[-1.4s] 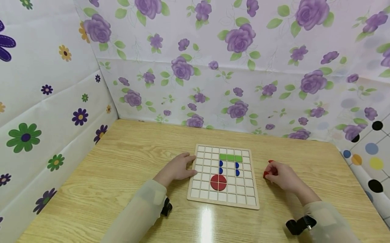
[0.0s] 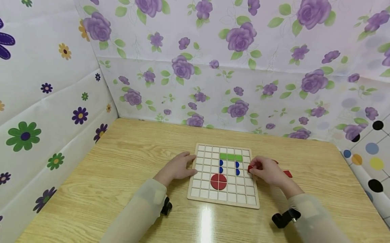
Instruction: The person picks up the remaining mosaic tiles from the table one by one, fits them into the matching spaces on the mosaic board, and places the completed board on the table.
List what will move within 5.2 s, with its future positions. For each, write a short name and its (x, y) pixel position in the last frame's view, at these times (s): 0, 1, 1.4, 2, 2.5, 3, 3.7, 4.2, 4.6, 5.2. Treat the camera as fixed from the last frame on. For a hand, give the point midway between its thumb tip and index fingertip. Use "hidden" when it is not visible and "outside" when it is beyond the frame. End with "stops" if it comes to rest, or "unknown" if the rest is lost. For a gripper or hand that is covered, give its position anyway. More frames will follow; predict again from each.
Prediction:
red quarter-circle tile: (250, 169) (243, 168) (238, 171) (234, 174) (231, 177) (231, 179) stops
right hand: (246, 167) (239, 166) (234, 168) (231, 172) (228, 174) (227, 178) (227, 179) (230, 177) (237, 174) (247, 172)

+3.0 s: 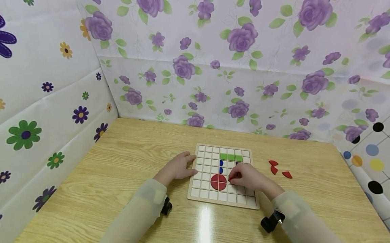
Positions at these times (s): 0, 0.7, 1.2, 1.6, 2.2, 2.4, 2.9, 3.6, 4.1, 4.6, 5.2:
right hand: (227, 179) (228, 179) (230, 177) (237, 174) (247, 172) (251, 171) (261, 169) (268, 170) (268, 169) (268, 169) (265, 166)

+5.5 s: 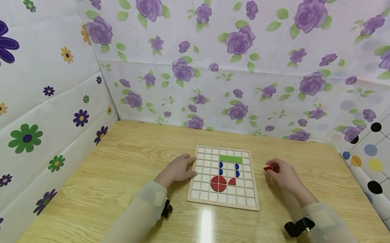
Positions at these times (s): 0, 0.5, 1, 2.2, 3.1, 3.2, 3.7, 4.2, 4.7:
red quarter-circle tile: (268, 169) (265, 170) (262, 171) (253, 175) (246, 180) (246, 180) (242, 180) stops
right hand: (263, 166) (260, 167) (257, 168) (250, 171) (242, 173) (241, 174) (236, 176) (239, 177) (239, 178)

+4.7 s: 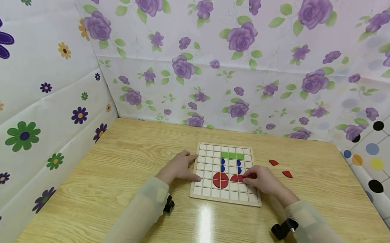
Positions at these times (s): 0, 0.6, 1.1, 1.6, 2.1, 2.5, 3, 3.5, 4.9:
red quarter-circle tile: (274, 163) (274, 163) (274, 163) (274, 163) (274, 163) (273, 162) (273, 162) (274, 163) (262, 175)
right hand: (239, 177) (243, 173) (250, 170) (258, 167) (264, 163) (266, 162) (267, 160) (266, 163) (257, 169)

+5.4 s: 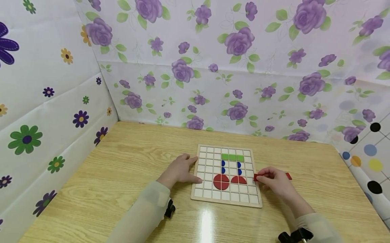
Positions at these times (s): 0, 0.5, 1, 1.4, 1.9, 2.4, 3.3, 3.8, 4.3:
red quarter-circle tile: (257, 178) (254, 180) (250, 180) (247, 182) (241, 185) (237, 186) stops
right hand: (253, 173) (249, 176) (247, 177) (243, 179) (239, 182) (236, 183) (234, 186) (232, 184) (233, 181)

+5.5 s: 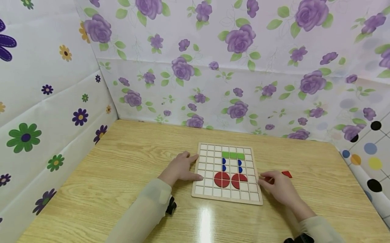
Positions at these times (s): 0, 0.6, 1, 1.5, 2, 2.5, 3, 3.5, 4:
right hand: (254, 176) (264, 173) (272, 172) (278, 172) (282, 172) (279, 173) (278, 170) (276, 169) (273, 168)

